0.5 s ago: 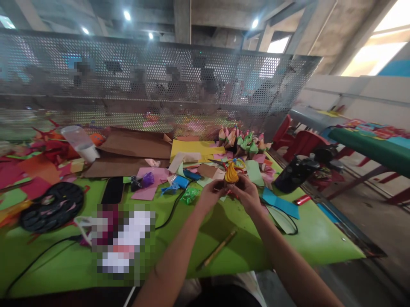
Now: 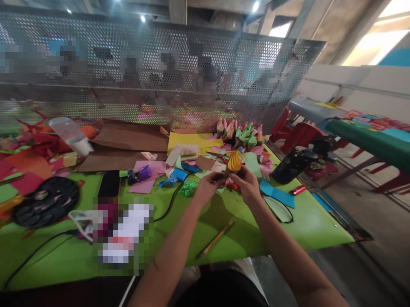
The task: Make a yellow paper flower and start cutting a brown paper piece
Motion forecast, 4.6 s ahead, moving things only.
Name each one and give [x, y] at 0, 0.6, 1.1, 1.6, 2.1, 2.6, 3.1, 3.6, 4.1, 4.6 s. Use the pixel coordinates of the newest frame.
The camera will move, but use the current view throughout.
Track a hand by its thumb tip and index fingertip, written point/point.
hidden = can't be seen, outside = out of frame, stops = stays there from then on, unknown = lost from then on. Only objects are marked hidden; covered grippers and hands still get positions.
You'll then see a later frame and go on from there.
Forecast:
yellow paper flower with brown cone: [234, 165] [240, 163] [240, 163] [240, 162] [246, 163] [242, 163] [243, 166] [241, 168] [235, 168] [231, 169]
left hand: [228, 182]/[226, 178] [226, 180]/[225, 181] [228, 181]/[225, 181] [229, 182]/[227, 180] [228, 184]/[228, 179] [229, 183]/[231, 182] [234, 184]/[233, 178] [234, 183]/[235, 179] [232, 180]/[230, 179] [230, 181]/[227, 177]
right hand: [228, 175]/[231, 169] [235, 171]/[238, 169] [235, 171]/[238, 169] [237, 169]/[239, 170] [240, 168]/[243, 170] [237, 172]/[241, 171] [235, 177]/[241, 173] [233, 178]/[238, 173] [227, 180]/[233, 170] [224, 179]/[227, 171]

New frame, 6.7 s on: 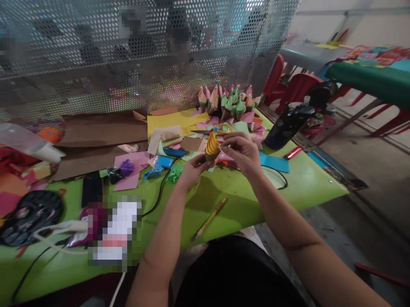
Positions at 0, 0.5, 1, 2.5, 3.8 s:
right hand: [221, 146]/[221, 147] [222, 150]/[222, 152] [221, 149]/[220, 149] [220, 151]/[219, 152] [209, 159]/[212, 153]

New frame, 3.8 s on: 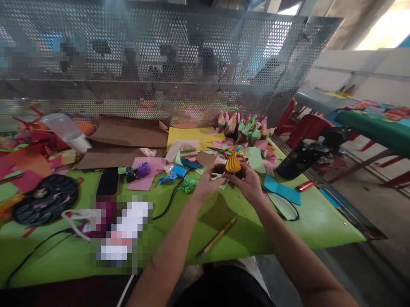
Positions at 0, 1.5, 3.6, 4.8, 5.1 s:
yellow paper flower with brown cone: [233, 165] [227, 166] hidden [236, 128] [238, 127]
left hand: [229, 177]/[226, 168] [223, 171]/[216, 168] [216, 172]/[220, 169] stops

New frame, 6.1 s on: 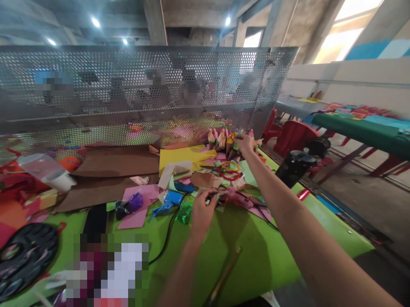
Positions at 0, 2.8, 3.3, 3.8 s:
right hand: [233, 139]/[233, 139] [286, 255]/[276, 252] [281, 255]/[275, 254] unknown

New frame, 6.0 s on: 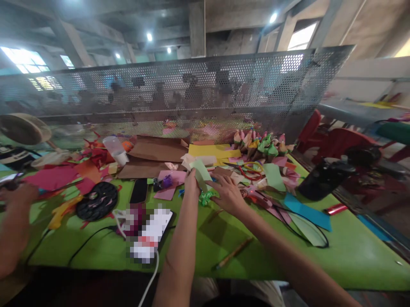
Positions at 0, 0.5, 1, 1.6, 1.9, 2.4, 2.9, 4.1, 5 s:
small pale green paper piece: [201, 173] [186, 165] [224, 170] [227, 167] [220, 166] [227, 168] [224, 176] [224, 178] [227, 179]
left hand: [195, 166]/[195, 166] [191, 169]/[182, 163] [215, 167]/[217, 171] [227, 175]/[227, 172] [217, 170]/[217, 170] [225, 174]/[225, 171] [222, 177]/[221, 174] [221, 175]/[222, 173] [225, 175]/[221, 175]
right hand: [213, 194]/[204, 181] [229, 175]/[227, 175] [231, 174]/[228, 173] [227, 177]/[227, 176] [233, 172]/[230, 174] [227, 176]/[229, 178] [230, 179]/[225, 176] [233, 179]/[228, 176] [232, 181]/[227, 179]

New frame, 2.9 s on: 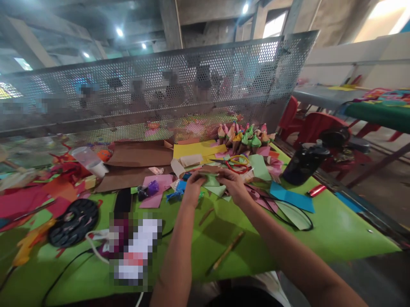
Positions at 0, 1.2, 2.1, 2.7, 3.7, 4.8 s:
small pale green paper piece: [211, 176] [212, 177] [215, 178] [225, 162] [263, 165] [263, 165]
left hand: [208, 177]/[207, 174] [206, 175]/[208, 173] [210, 175]/[207, 175] [209, 172]/[203, 167] [233, 185]/[232, 190] [180, 167]/[186, 174]
right hand: [216, 178]/[212, 176] [219, 178]/[214, 175] [219, 180]/[214, 179] [229, 164]/[228, 162] [202, 162]/[196, 153] [208, 174]/[209, 173]

